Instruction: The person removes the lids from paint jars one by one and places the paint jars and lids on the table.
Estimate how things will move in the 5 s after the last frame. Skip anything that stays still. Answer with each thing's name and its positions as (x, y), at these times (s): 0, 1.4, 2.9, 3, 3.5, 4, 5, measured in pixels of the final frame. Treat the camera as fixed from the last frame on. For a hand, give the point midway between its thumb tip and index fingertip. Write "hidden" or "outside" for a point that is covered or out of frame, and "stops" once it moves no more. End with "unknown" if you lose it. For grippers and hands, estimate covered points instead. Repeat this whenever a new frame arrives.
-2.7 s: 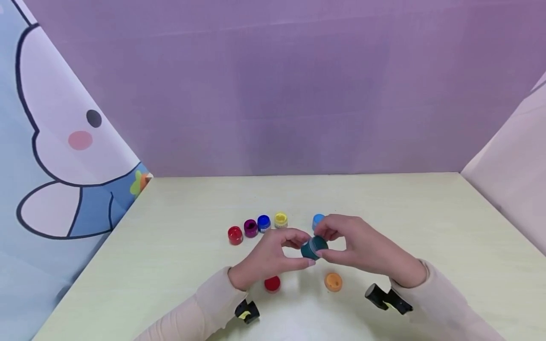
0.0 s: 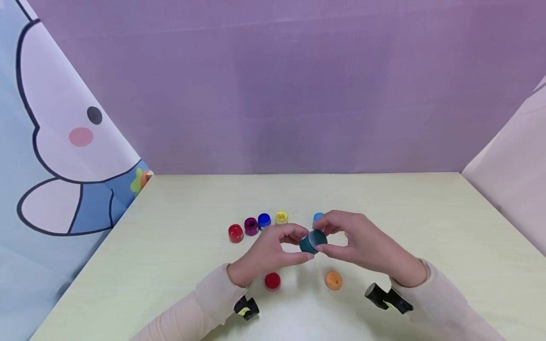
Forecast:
dark green paint jar: (307, 244) (308, 243) (301, 229) (302, 230) (301, 229) (308, 234) (316, 236)
dark green lid: (318, 239) (320, 235) (359, 269) (359, 273) (360, 277) stops
left hand: (312, 248) (311, 247) (301, 234) (301, 234) (301, 234) (307, 238) (314, 241)
right hand: (314, 242) (317, 239) (352, 274) (353, 278) (351, 270) (320, 234) (311, 240)

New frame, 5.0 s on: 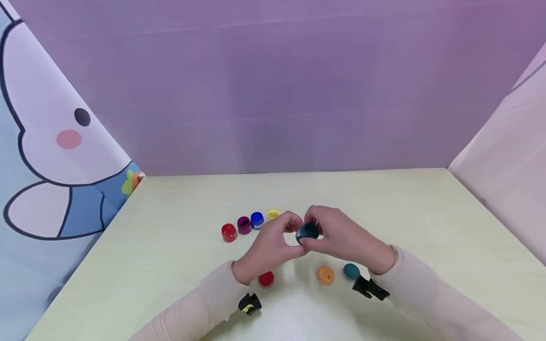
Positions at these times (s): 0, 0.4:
dark green paint jar: (307, 233) (318, 224)
right hand: (302, 237) (312, 228)

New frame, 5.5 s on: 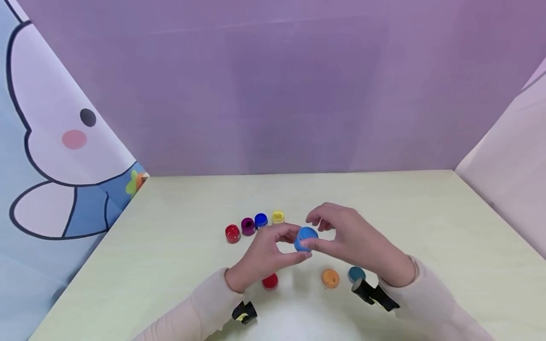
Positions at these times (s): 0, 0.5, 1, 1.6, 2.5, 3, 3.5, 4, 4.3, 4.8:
light blue paint jar: (302, 243) (303, 246) (304, 248) (305, 249) (304, 249) (305, 251) stops
light blue lid: (310, 236) (311, 238) (312, 242) (314, 244) (313, 243) (314, 245) (313, 245) (314, 245) (315, 246) (317, 248)
right hand: (302, 238) (304, 245) (305, 248) (304, 248) (307, 248) (306, 250) (304, 248) (307, 251) (308, 250) (307, 256)

